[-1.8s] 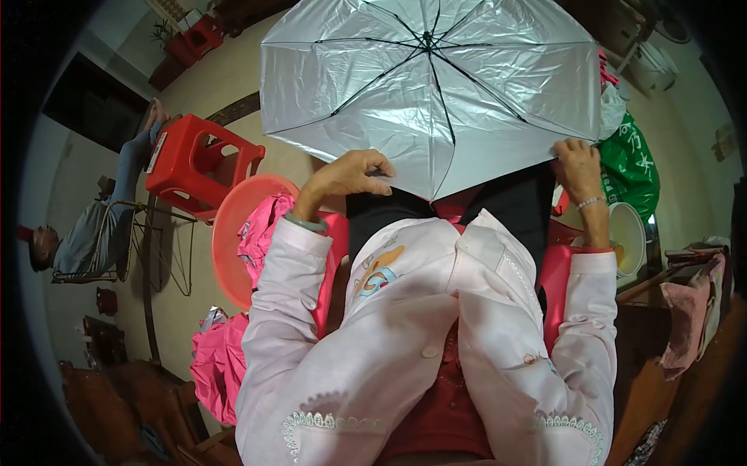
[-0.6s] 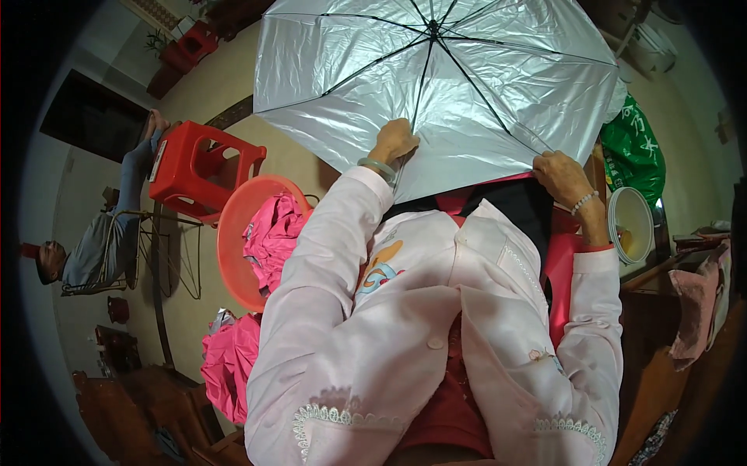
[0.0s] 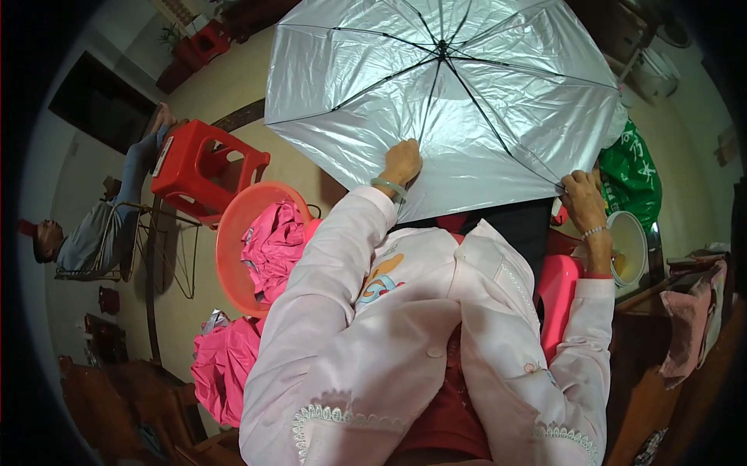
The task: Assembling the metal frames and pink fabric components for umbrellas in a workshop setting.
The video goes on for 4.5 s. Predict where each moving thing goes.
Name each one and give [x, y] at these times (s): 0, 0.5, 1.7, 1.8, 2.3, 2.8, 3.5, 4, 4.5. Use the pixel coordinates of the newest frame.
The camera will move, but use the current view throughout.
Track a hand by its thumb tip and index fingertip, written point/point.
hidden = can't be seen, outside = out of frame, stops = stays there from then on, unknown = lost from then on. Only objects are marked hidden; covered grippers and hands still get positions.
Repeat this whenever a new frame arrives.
open umbrella with silver lining: [442, 66] [438, 69] [445, 66] [441, 65] [445, 76] [446, 72] [446, 69] [445, 68] [445, 82]
red tagging gun with white trigger: [560, 216] [560, 216] [560, 216] [560, 216] [560, 216] [562, 196] [576, 197] [631, 130] [471, 142]
left hand: [416, 153]/[413, 152] [428, 149]/[428, 151] [433, 152]/[434, 156] [432, 156]/[429, 157] [423, 157]/[427, 164] [418, 159]/[417, 163] [420, 160]/[422, 164] stops
right hand: [565, 193]/[568, 186] [575, 190]/[572, 184] [590, 185]/[590, 178] [585, 183]/[584, 179] [594, 185]/[601, 170] [557, 202]/[569, 201] [566, 199]/[589, 192] [628, 136]/[626, 130] [463, 141]/[460, 138]

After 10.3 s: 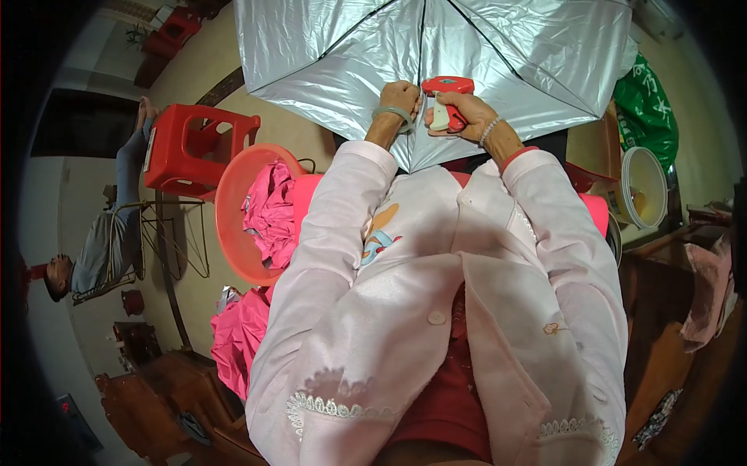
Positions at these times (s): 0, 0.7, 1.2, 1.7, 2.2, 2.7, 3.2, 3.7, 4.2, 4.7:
open umbrella with silver lining: [426, 12] outside outside outside outside outside outside stops
red tagging gun with white trigger: [447, 94] [447, 96] [448, 98] [442, 94] [455, 92] [448, 95] [450, 93] [450, 75] [504, 43] [494, 71]
left hand: [418, 88]/[420, 98] [418, 92]/[424, 100] [420, 92]/[423, 98] [424, 101]/[420, 97] [432, 90]/[432, 95] [428, 100]/[426, 102] [422, 94]/[427, 101] [414, 84]/[410, 87] [323, 71]/[320, 66] [431, 94]/[419, 94]
right hand: [439, 97]/[431, 96] [440, 100]/[430, 100] [442, 101]/[433, 101] [437, 96]/[428, 97] [451, 97]/[443, 97] [444, 99]/[432, 94] [441, 101]/[437, 104] [443, 89]/[440, 87] [505, 60]/[513, 51] [486, 80]/[483, 82]

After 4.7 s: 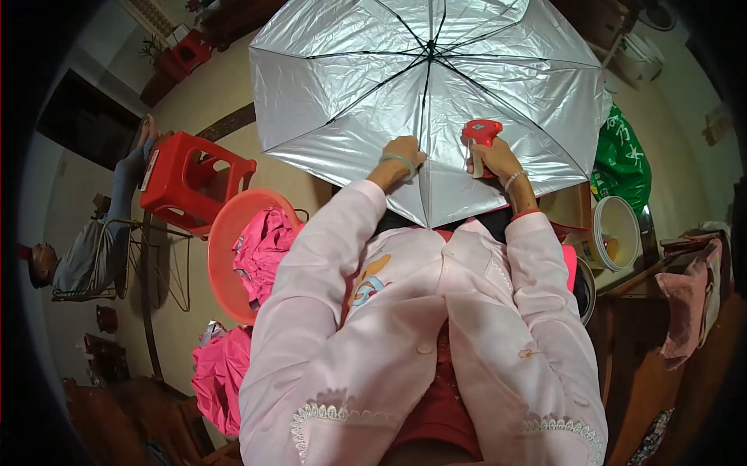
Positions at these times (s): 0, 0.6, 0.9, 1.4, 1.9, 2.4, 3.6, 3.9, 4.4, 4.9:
open umbrella with silver lining: [431, 65] [434, 65] [439, 61] [438, 59] [436, 72] [437, 74] [434, 78] stops
red tagging gun with white trigger: [481, 136] [486, 141] [475, 142] [474, 145] [450, 149] [446, 154] stops
left hand: [424, 156]/[412, 155] [428, 159]/[417, 159] [407, 144]/[402, 146] [420, 155]/[415, 158] [416, 152]/[416, 156] stops
right hand: [473, 145]/[470, 147] [475, 143]/[472, 141] [465, 146]/[461, 142] [464, 149]/[460, 147] [439, 155]/[436, 155] [435, 160]/[431, 161] stops

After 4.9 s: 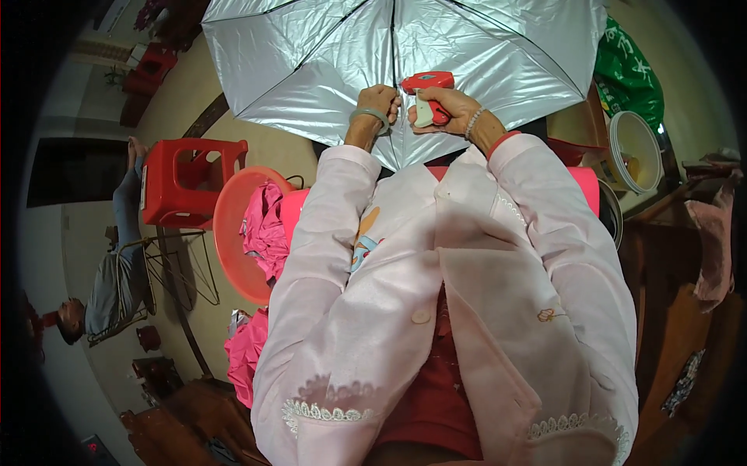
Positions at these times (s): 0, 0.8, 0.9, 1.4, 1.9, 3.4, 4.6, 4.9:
open umbrella with silver lining: [398, 12] [399, 15] [398, 15] [398, 16] [399, 13] outside outside [390, 8]
red tagging gun with white trigger: [428, 90] [428, 90] [427, 91] [427, 91] [424, 91] [468, 58] [460, 74] [455, 72]
left hand: [393, 92]/[399, 96] [393, 92]/[398, 96] [393, 92]/[398, 96] [393, 92]/[397, 96] [396, 93]/[402, 100] [378, 75]/[371, 75] [391, 84]/[388, 88] [388, 85]/[387, 90]
right hand: [419, 94]/[413, 95] [418, 95]/[413, 99] [418, 94]/[412, 98] [418, 98]/[412, 98] [415, 100]/[410, 102] [459, 64]/[456, 67] [449, 76]/[443, 74] [445, 77]/[441, 75]

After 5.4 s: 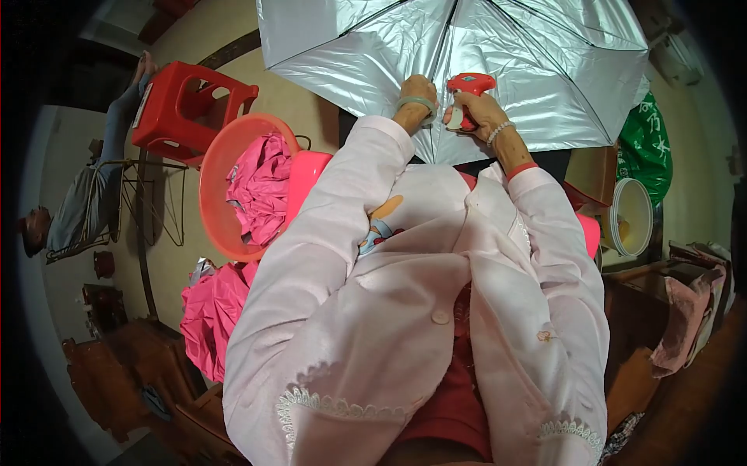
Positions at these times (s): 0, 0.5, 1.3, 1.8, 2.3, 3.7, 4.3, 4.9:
open umbrella with silver lining: [455, 15] [456, 13] [457, 10] [458, 10] [458, 7] outside stops
left hand: [426, 83]/[427, 95] [426, 82]/[429, 92] [437, 85]/[440, 93] [435, 88]/[439, 96] [434, 87]/[437, 94] [439, 88]/[442, 96] [444, 88]/[444, 96] [446, 97]/[445, 100]

